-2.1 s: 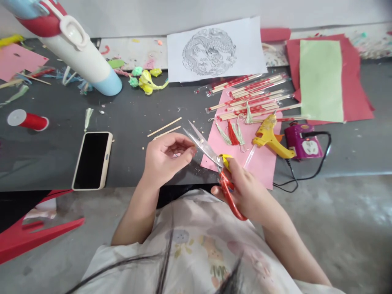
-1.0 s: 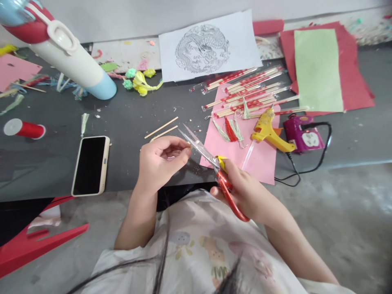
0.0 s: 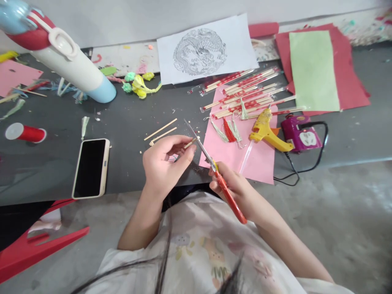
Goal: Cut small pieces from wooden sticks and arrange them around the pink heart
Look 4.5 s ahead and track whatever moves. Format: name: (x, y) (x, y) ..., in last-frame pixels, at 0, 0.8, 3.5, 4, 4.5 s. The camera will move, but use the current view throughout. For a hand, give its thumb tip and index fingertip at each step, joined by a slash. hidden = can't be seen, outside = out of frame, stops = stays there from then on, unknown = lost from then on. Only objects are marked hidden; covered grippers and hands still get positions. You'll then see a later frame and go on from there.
red and yellow handled scissors: (214, 169) (211, 173) hidden hidden (211, 153)
short wooden stick: (189, 145) (183, 151) hidden hidden (188, 129)
left hand: (193, 147)/(192, 142) (192, 147)/(188, 147) (228, 173)/(230, 171) (252, 166)/(252, 168) (197, 142)/(203, 127)
right hand: (208, 181)/(216, 181) (199, 192)/(215, 183) unknown

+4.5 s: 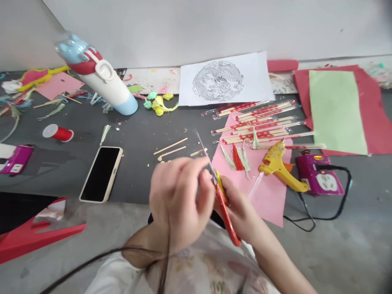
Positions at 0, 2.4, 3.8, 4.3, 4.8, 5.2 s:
red and yellow handled scissors: (216, 181) hidden hidden hidden (203, 180) (202, 193)
short wooden stick: (197, 153) hidden hidden hidden (186, 154) (178, 169)
left hand: (203, 176)/(210, 163) (256, 195)/(270, 197) unknown

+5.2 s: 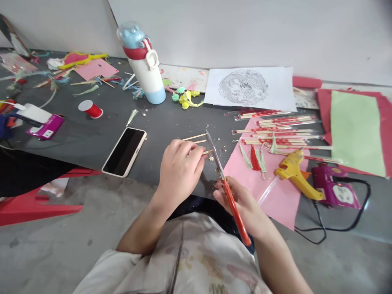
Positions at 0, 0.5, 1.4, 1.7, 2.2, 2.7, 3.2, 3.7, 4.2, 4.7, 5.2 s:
short wooden stick: (206, 152) (202, 156) (199, 164) (199, 165) (197, 167) (199, 165) hidden hidden hidden hidden hidden
left hand: (205, 154)/(205, 151) (200, 159)/(201, 158) (196, 161)/(201, 168) (193, 162)/(200, 170) (191, 162)/(198, 172) (193, 162)/(198, 171) (195, 163)/(200, 170) stops
right hand: (212, 191)/(219, 193) (207, 196)/(216, 195) (213, 194)/(226, 188) (213, 197)/(226, 192) (211, 196)/(223, 193) (212, 195)/(219, 188) (212, 196)/(219, 190) (212, 195)/(220, 190) (212, 197)/(219, 192) (214, 198)/(223, 193) (213, 198)/(224, 193)

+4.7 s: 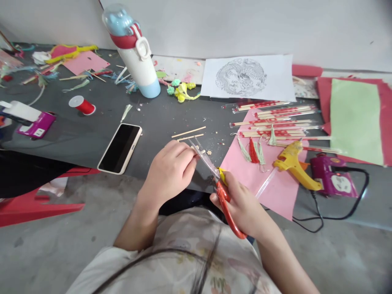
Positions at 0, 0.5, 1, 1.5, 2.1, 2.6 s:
left hand: (195, 156)/(195, 161) (195, 157)/(196, 162) (196, 157)/(199, 163) (192, 157)/(198, 166) (200, 158)/(202, 160) (196, 158)/(202, 167)

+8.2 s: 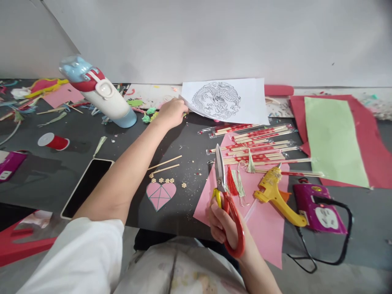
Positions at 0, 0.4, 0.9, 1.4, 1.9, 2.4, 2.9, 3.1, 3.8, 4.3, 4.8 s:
red and yellow handled scissors: (222, 192) (223, 192) (225, 194) (221, 208) (220, 225) (223, 222) (230, 216) (232, 216) (224, 225) (214, 222) (214, 208)
left hand: (182, 113)/(187, 115) (183, 114)/(185, 118) (182, 113)/(184, 113) (178, 145)/(180, 147) (181, 168)/(181, 172) (184, 163)/(182, 168) (191, 164)/(205, 156) (196, 166)/(204, 162) (157, 144)/(158, 135) (146, 138)/(154, 131) (152, 138)/(163, 134)
right hand: (213, 201)/(217, 217) (214, 202)/(217, 217) (214, 204)/(219, 219) (208, 222)/(215, 234) (205, 240)/(212, 252) (208, 237)/(216, 249) (215, 230)/(222, 240) (216, 230)/(223, 239) (208, 240)/(218, 252) (199, 235)/(208, 248) (199, 221)/(208, 233)

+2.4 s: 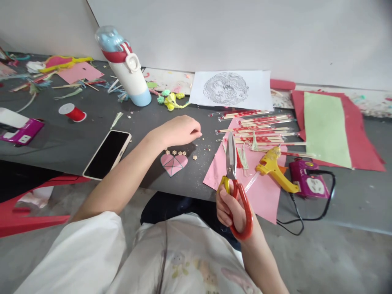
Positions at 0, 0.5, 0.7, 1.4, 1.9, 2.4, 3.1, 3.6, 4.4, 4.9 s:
red and yellow handled scissors: (232, 177) (238, 172) (240, 172) (233, 178) (225, 176) (224, 167) (231, 155) (231, 157) (231, 159) (228, 172)
left hand: (198, 133)/(195, 139) (205, 132)/(218, 127) (210, 134)/(216, 133) (173, 117)/(174, 110) (162, 113)/(169, 108) (167, 114)/(177, 112) (182, 91)/(187, 89) (188, 84)/(188, 81) (188, 82)/(186, 79) (200, 119)/(199, 116)
right hand: (220, 187)/(224, 199) (226, 181)/(229, 193) (227, 180)/(230, 193) (220, 188)/(226, 201) (212, 184)/(218, 198) (212, 175)/(217, 189) (219, 163)/(224, 178) unknown

